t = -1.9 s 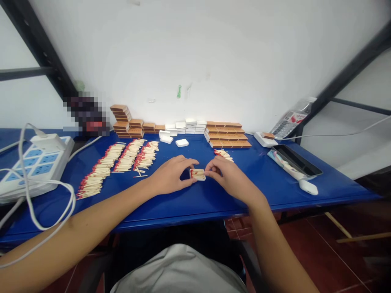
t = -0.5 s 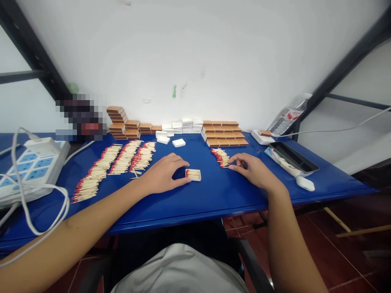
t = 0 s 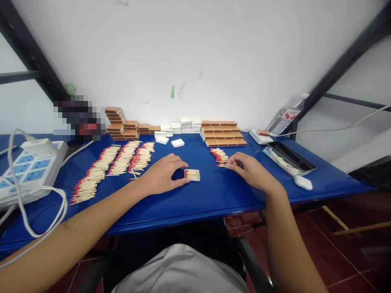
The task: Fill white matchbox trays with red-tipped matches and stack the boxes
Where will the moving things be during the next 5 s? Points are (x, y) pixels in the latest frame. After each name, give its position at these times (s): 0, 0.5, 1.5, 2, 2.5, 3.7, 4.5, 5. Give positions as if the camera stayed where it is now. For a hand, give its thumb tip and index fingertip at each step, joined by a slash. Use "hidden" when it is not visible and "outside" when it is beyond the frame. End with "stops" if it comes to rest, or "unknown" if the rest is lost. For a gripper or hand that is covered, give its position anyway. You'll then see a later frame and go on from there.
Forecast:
red-tipped match: (222, 166) (193, 171) hidden hidden hidden hidden hidden hidden
red-tipped match: hidden hidden (221, 167) (221, 167) (203, 165) hidden hidden hidden
red-tipped match: hidden hidden hidden hidden hidden (220, 168) (193, 173) hidden
left hand: (190, 180)/(191, 169) (190, 182)/(187, 176) stops
right hand: (225, 165)/(229, 168) (199, 172)/(200, 175) (226, 166)/(228, 167) (227, 164)/(230, 167) (209, 163)/(209, 167) (223, 168)/(224, 167) (198, 175)/(197, 179) (232, 161)/(231, 161)

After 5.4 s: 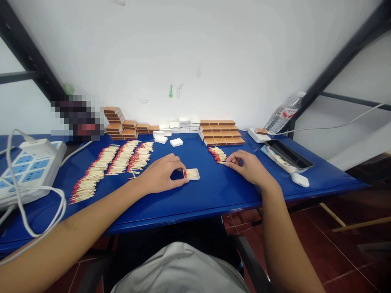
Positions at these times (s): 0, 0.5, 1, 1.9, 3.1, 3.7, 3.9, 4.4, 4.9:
red-tipped match: (224, 163) (223, 165) (223, 165) (218, 164) (191, 172) (191, 171) hidden hidden hidden
right hand: (224, 162)/(228, 164) (225, 165)/(229, 167) (225, 164)/(225, 164) (219, 163)/(222, 166) (197, 173)/(197, 176) (194, 173)/(192, 174) (193, 174)/(187, 178) (196, 141)/(195, 144) (149, 130)/(152, 125)

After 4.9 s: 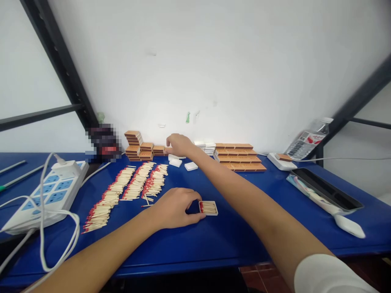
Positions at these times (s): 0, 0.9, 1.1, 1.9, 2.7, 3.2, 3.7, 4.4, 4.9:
white matchbox tray filled with matches: (208, 208) (205, 203) (198, 196) (188, 181) (189, 183) (190, 183) (190, 183) hidden hidden
brown matchbox sleeve: (168, 148) (163, 141) (190, 150) (206, 185) (207, 186) (205, 181) (203, 181) (199, 195) (244, 152)
left hand: (205, 216)/(201, 208) (201, 211)/(197, 204) (194, 200)/(191, 193) (189, 187)/(183, 182) (189, 190)/(184, 183) (191, 192)/(186, 185) (191, 191)/(188, 182) (199, 211)/(191, 188) (196, 187)/(189, 182)
right hand: (166, 152)/(169, 147) (167, 143)/(168, 142) (193, 152)/(195, 152) (206, 193)/(204, 181) (207, 195)/(208, 185) (204, 189)/(204, 178) (202, 189)/(202, 177) (199, 209)/(193, 189) (236, 157)/(242, 150)

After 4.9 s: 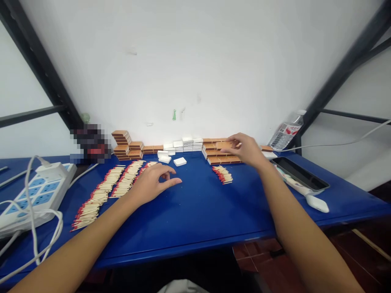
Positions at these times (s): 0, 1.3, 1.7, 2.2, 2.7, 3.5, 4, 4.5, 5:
brown matchbox sleeve: (224, 145) (240, 160) (244, 167) (247, 165) (249, 165) (247, 164) stops
white matchbox tray: (180, 161) (180, 161) (180, 161) (180, 161) (180, 161) (180, 161) (180, 163) (175, 168) (173, 180)
left hand: (181, 180)/(176, 177) (176, 182)/(175, 182) (177, 183)/(175, 183) (177, 183)/(175, 184) (177, 184)/(175, 184) (176, 184)/(175, 185) (175, 185)/(174, 186) (173, 178)/(171, 168) (175, 186)/(174, 180)
right hand: (219, 151)/(225, 144) (230, 163)/(237, 159) (241, 170)/(246, 165) (246, 169)/(250, 164) (239, 166)/(252, 165) (224, 153)/(226, 154) (180, 167)/(174, 159) (175, 168)/(178, 166) (177, 181)/(179, 180)

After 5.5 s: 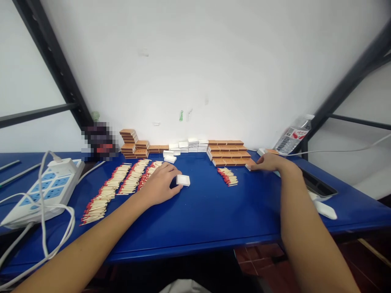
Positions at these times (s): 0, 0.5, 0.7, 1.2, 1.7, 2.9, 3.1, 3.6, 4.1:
brown matchbox sleeve: (252, 165) (223, 137) (213, 141) stops
white matchbox tray: (183, 180) (186, 180) (183, 177) (183, 179) (182, 179) (198, 191) (200, 190) (199, 191) (202, 193)
red-tipped match: hidden hidden hidden hidden hidden (233, 185) (227, 184) (199, 195) hidden
left hand: (182, 184)/(184, 178) (186, 186)/(186, 178) (183, 184)/(183, 177) (183, 185)/(183, 177) (183, 185)/(183, 176) (196, 197)/(193, 189) (197, 198)/(194, 190) (197, 198)/(195, 190) (199, 201)/(197, 192)
right hand: (250, 167)/(259, 166) (220, 140)/(227, 138) (209, 142)/(216, 139) (217, 142)/(217, 140) (216, 153)/(220, 155) (233, 185)/(238, 188) (227, 184)/(230, 187) (204, 193)/(204, 196) (239, 185)/(237, 185)

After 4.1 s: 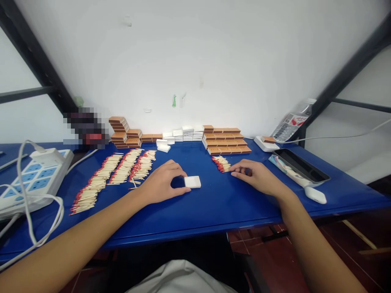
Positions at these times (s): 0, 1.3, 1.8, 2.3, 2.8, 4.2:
red-tipped match: (226, 171) (203, 181) hidden hidden hidden hidden
right hand: (232, 173)/(230, 173) (210, 180)/(209, 183) (230, 168)/(229, 171) (230, 170)/(227, 171) (227, 170)/(229, 174) (228, 170)/(225, 169)

